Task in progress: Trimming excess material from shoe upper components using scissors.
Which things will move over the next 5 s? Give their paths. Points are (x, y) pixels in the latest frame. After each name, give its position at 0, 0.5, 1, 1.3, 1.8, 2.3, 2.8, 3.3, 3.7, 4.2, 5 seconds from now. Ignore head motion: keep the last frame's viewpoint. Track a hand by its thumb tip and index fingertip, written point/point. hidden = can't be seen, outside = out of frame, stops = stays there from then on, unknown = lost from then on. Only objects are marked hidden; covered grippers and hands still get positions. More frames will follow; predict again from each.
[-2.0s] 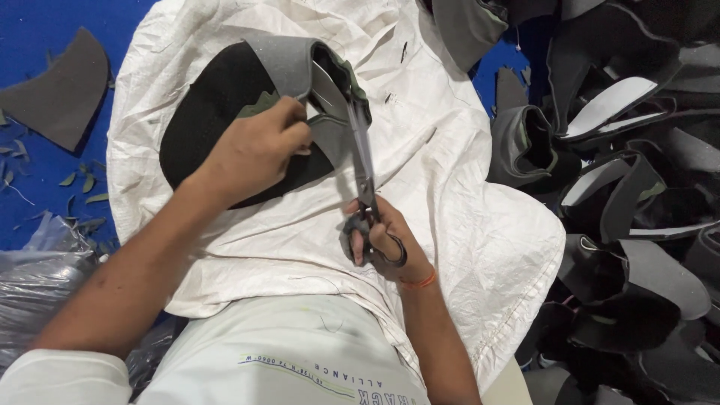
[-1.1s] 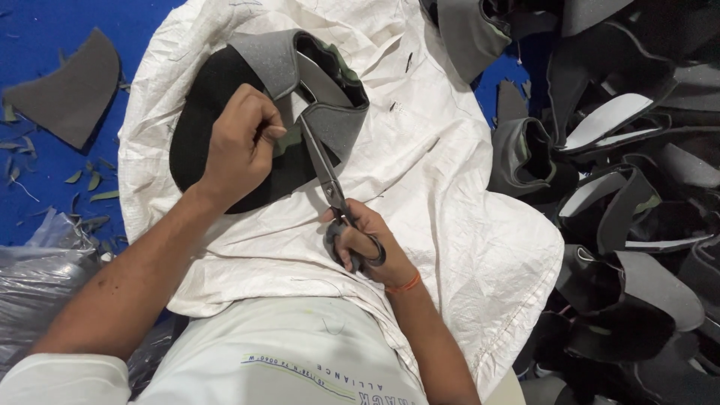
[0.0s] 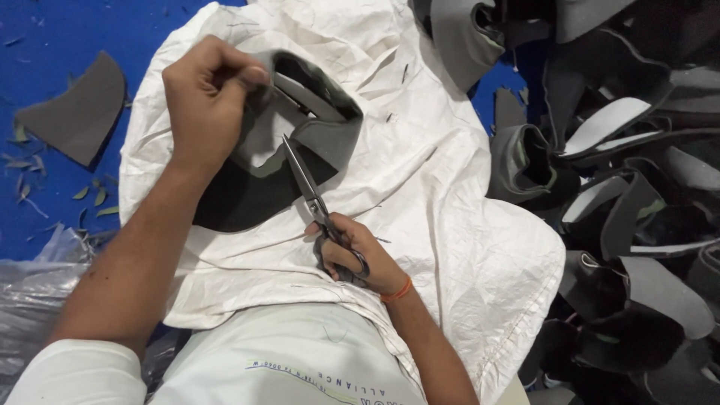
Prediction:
large metal scissors: (316, 208) (300, 180) (317, 173) (316, 177) (312, 196) (324, 191) (409, 149) (623, 153) (578, 169) (451, 196) (522, 148)
black and grey shoe upper: (273, 137) (253, 140) (265, 131) (262, 136) (268, 133) (272, 130) (289, 161) (451, 155) (445, 159) (421, 75) (422, 137)
left hand: (262, 78)/(266, 79) (241, 90)/(232, 101) (252, 133)/(277, 95) (270, 109)/(265, 98) (246, 87)/(239, 98) (220, 93)/(225, 107) (301, 129)/(267, 95) (444, 116)/(460, 111) (463, 138)/(478, 145) (358, 15)/outside (418, 108)/(441, 103)
right hand: (321, 244)/(308, 234) (325, 211)/(286, 200) (310, 205)/(299, 193) (313, 211)/(300, 200) (347, 219)/(296, 215) (354, 212)/(309, 211) (372, 186)/(384, 150) (507, 160)/(547, 126) (487, 177)/(525, 154) (519, 267)/(401, 210) (479, 181)/(498, 139)

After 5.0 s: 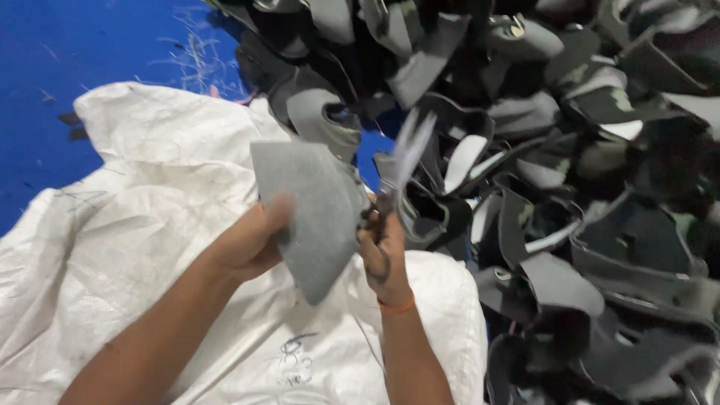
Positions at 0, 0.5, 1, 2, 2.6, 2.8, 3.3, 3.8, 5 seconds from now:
large metal scissors: (388, 200) (350, 306) (353, 315) (375, 301) (484, 243) (529, 247) (448, 261) (447, 253) (464, 281)
black and grey shoe upper: (313, 214) (268, 188) (245, 196) (251, 189) (352, 228) (387, 210) (363, 217) (371, 213) (379, 211)
left hand: (296, 196)/(319, 186) (260, 199)/(288, 160) (239, 217)/(269, 166) (247, 240)/(271, 193) (260, 313)/(345, 248) (311, 266)/(334, 217) (344, 233)/(348, 205) (342, 238)/(341, 244) (327, 248)/(335, 246)
right hand: (366, 233)/(372, 199) (430, 362)/(310, 341) (390, 377)/(324, 355) (378, 366)/(341, 335) (424, 276)/(444, 223) (449, 271)/(481, 225) (381, 279)/(417, 243) (381, 271)/(414, 239) (384, 280)/(431, 258)

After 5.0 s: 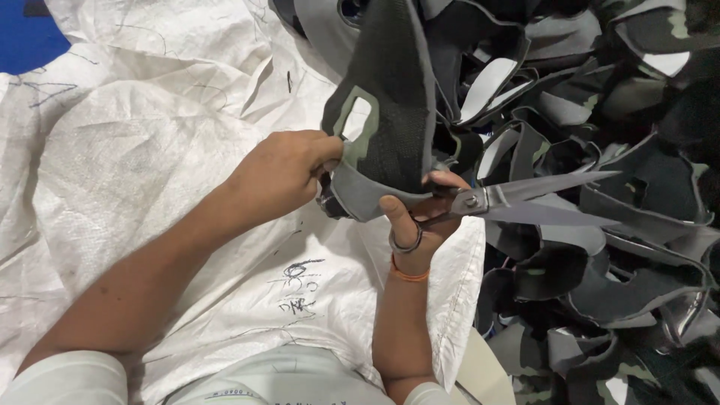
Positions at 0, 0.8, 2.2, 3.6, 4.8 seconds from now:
large metal scissors: (472, 201) (427, 138) (409, 136) (436, 145) (297, 233)
black and grey shoe upper: (380, 124) (308, 163) hidden hidden hidden
black and grey shoe upper: (326, 25) (326, 25) (312, 147) (367, 154) (276, 154)
left hand: (321, 167)/(330, 166) (251, 125)/(258, 99) (274, 208)/(272, 201) (324, 223)/(340, 185) (256, 153)/(254, 151)
right hand: (384, 202)/(436, 178) (382, 175)/(392, 148) (367, 161)/(376, 132) (414, 170)/(408, 134) (353, 251)/(291, 266)

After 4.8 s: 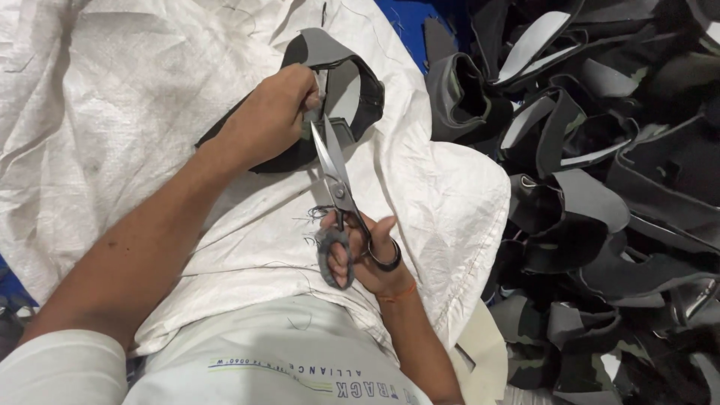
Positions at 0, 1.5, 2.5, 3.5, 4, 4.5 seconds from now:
large metal scissors: (339, 191) (338, 187) (506, 64) (356, 161) (338, 170) (354, 160)
black and grey shoe upper: (309, 101) (317, 103) (400, 136) (296, 20) (305, 7) (302, 18)
left hand: (306, 98)/(305, 96) (313, 105)/(305, 102) (386, 108)/(385, 94) (290, 67)/(294, 16) (298, 75)/(297, 17) (296, 73)/outside
right hand: (396, 219)/(326, 224) (374, 218)/(324, 218) (436, 104)/(478, 75) (375, 231)/(329, 165) (310, 194)/(326, 182) (321, 204)/(339, 188)

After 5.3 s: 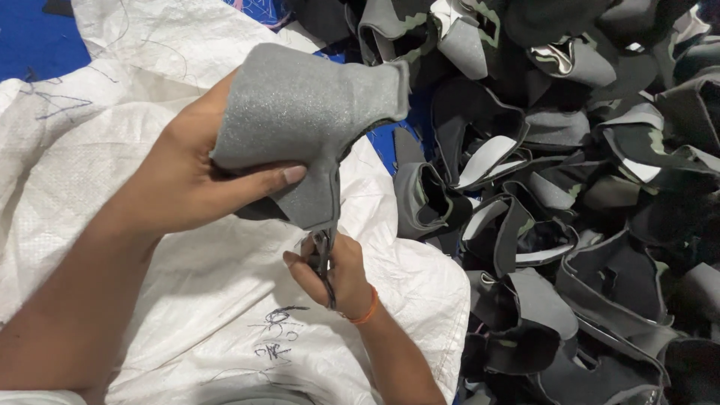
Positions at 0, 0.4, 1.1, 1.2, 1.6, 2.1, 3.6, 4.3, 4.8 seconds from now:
large metal scissors: (324, 242) (329, 243) (338, 252) (338, 255) (332, 260) (331, 272) (400, 242) (415, 259) (432, 223)
black and grey shoe upper: (304, 133) (313, 126) (295, 151) (299, 135) (298, 143) (303, 156) (326, 120) (319, 128) (367, 199)
left hand: (294, 180)/(303, 125) (297, 181)/(301, 153) (283, 188)/(295, 139) (288, 192)/(296, 146) (282, 198)/(295, 154) (289, 203)/(303, 174) (295, 191)/(340, 127) (278, 186)/(336, 125) (305, 215)/(333, 172)
right hand: (292, 258)/(313, 256) (289, 258)/(311, 257) (305, 254)/(321, 249) (300, 261)/(318, 256) (294, 309)/(301, 269) (287, 290)/(308, 285) (399, 311)/(365, 273) (404, 318)/(382, 278) (385, 243)/(396, 198)

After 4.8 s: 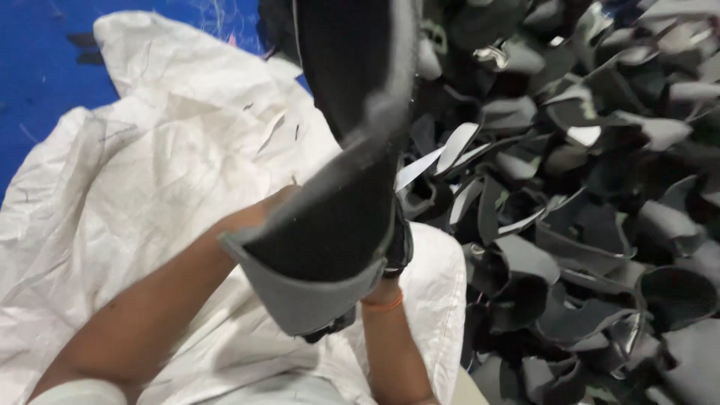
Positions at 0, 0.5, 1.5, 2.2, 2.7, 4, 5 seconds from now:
large metal scissors: (396, 214) (483, 213) (421, 204) (433, 204) (433, 206) (318, 258) (304, 266)
black and grey shoe upper: (338, 202) (338, 193) outside hidden hidden hidden hidden
black and grey shoe upper: (357, 44) (357, 44) (357, 44) (396, 68) (383, 198) (199, 134) (199, 134)
black and grey shoe upper: (446, 4) (446, 4) (446, 4) (472, 75) (482, 106) (248, 161) (260, 207)
left hand: (286, 224)/(305, 185) (273, 211)/(309, 164) outside (356, 107)/(358, 94) (302, 231)/(310, 230) (280, 205)/(286, 197) (265, 201)/(268, 199)
right hand: (360, 238)/(362, 199) (426, 224)/(448, 200) (380, 224)/(396, 200) (399, 210)/(409, 195) (405, 214)/(406, 203) (345, 316)/(306, 264) (338, 286)/(292, 291)

